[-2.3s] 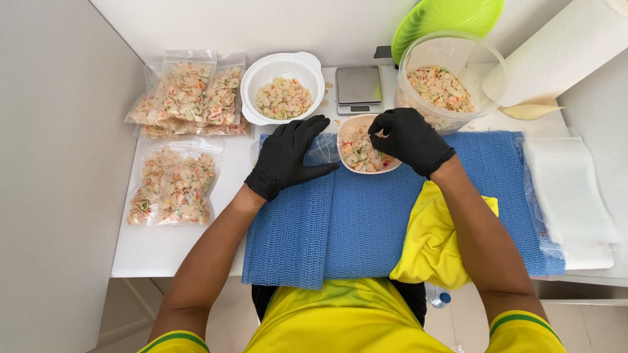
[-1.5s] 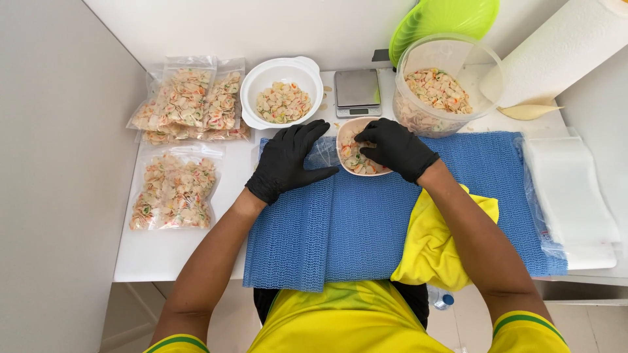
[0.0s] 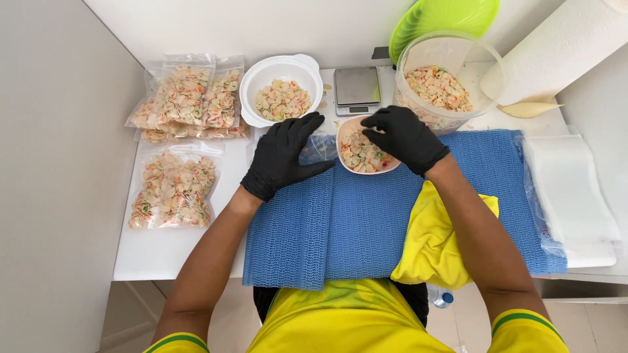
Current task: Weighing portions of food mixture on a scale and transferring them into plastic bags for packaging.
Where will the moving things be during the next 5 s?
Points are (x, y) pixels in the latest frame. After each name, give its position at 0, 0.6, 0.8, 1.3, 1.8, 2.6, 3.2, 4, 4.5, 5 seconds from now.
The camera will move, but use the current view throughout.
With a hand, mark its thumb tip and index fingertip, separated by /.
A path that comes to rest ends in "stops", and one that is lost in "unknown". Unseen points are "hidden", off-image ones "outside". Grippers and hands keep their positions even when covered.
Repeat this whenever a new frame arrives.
right hand: (363, 133)/(361, 125) (370, 138)/(367, 128) (357, 127)/(355, 117) (363, 142)/(362, 137) (366, 132)/(364, 127) (353, 126)/(352, 121) (363, 134)/(363, 129) (369, 138)/(368, 133) (366, 151)/(366, 144) (374, 141)/(376, 134)

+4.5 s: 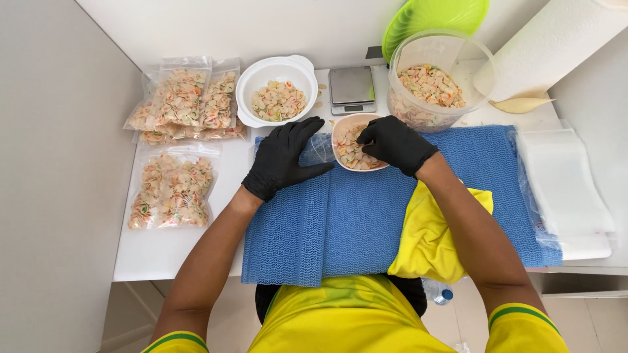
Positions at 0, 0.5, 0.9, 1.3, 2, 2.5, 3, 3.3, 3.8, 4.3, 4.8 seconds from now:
small clear plastic bag: (311, 150) (312, 151) (311, 150) (277, 130) (313, 149) stops
left hand: (331, 166)/(324, 121) (332, 167)/(324, 123) (332, 167)/(324, 122) (299, 133)/(279, 88) (333, 167)/(324, 120) stops
right hand: (363, 149)/(363, 143) (369, 139)/(371, 132) (353, 125)/(352, 117) (363, 139)/(362, 134) (363, 131)/(364, 128) (350, 129)/(346, 124) (364, 135)/(363, 133) (348, 130)/(345, 123) (363, 138)/(362, 137) (362, 142)/(362, 134) (359, 132)/(356, 128)

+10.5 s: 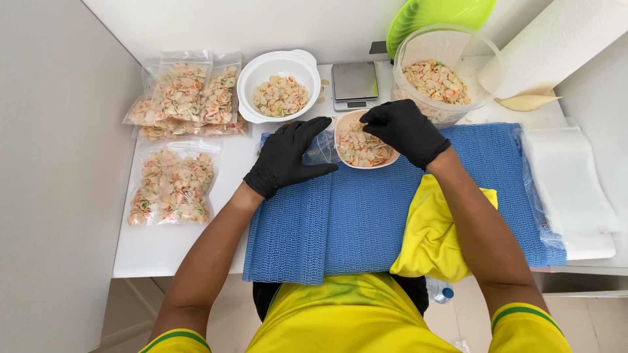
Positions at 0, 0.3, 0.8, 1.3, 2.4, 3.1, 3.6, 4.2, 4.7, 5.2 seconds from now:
right hand: (366, 129)/(365, 122) (352, 128)/(350, 121) (363, 135)/(365, 134) (352, 132)/(350, 122) (364, 141)/(363, 137) (362, 139)/(362, 133) (368, 137)/(369, 134) (365, 135)/(369, 129) (372, 136)/(371, 130) (366, 136)/(365, 128)

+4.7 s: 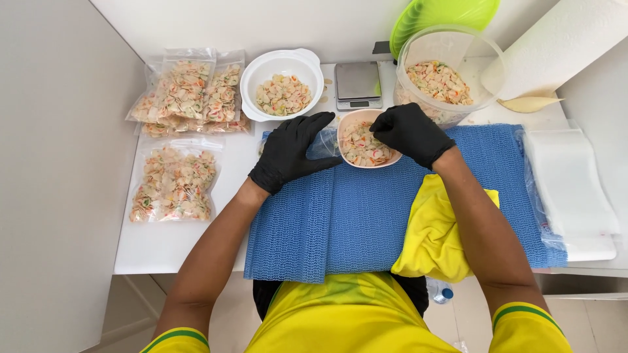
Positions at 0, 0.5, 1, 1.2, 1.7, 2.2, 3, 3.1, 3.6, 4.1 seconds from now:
right hand: (375, 136)/(374, 130) (369, 136)/(368, 128) (364, 140)/(364, 136) (372, 133)/(372, 127) (357, 132)/(353, 119) (368, 140)/(368, 135) (371, 141)/(371, 133) (375, 141)/(371, 130) (364, 146)/(364, 136) (368, 131)/(366, 123)

